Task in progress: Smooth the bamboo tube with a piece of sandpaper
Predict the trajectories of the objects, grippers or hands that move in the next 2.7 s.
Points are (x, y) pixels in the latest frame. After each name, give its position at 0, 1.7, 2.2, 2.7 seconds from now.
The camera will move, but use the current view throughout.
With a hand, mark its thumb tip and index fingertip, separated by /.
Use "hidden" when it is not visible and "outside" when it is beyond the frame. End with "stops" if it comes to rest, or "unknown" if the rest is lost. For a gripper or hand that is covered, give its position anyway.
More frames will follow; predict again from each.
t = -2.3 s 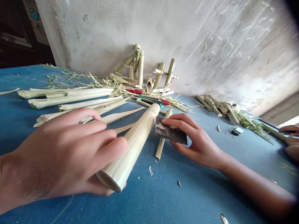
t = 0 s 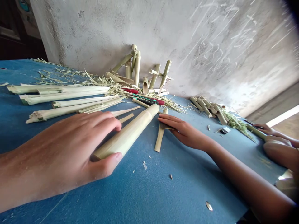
thick pale bamboo tube: (127, 134) hidden hidden (143, 150)
dark sandpaper piece: (168, 128) (177, 134) (177, 134) (183, 130)
right hand: (170, 131)/(155, 122) (176, 136)/(160, 125) (174, 139)/(160, 129) (180, 131)/(165, 125)

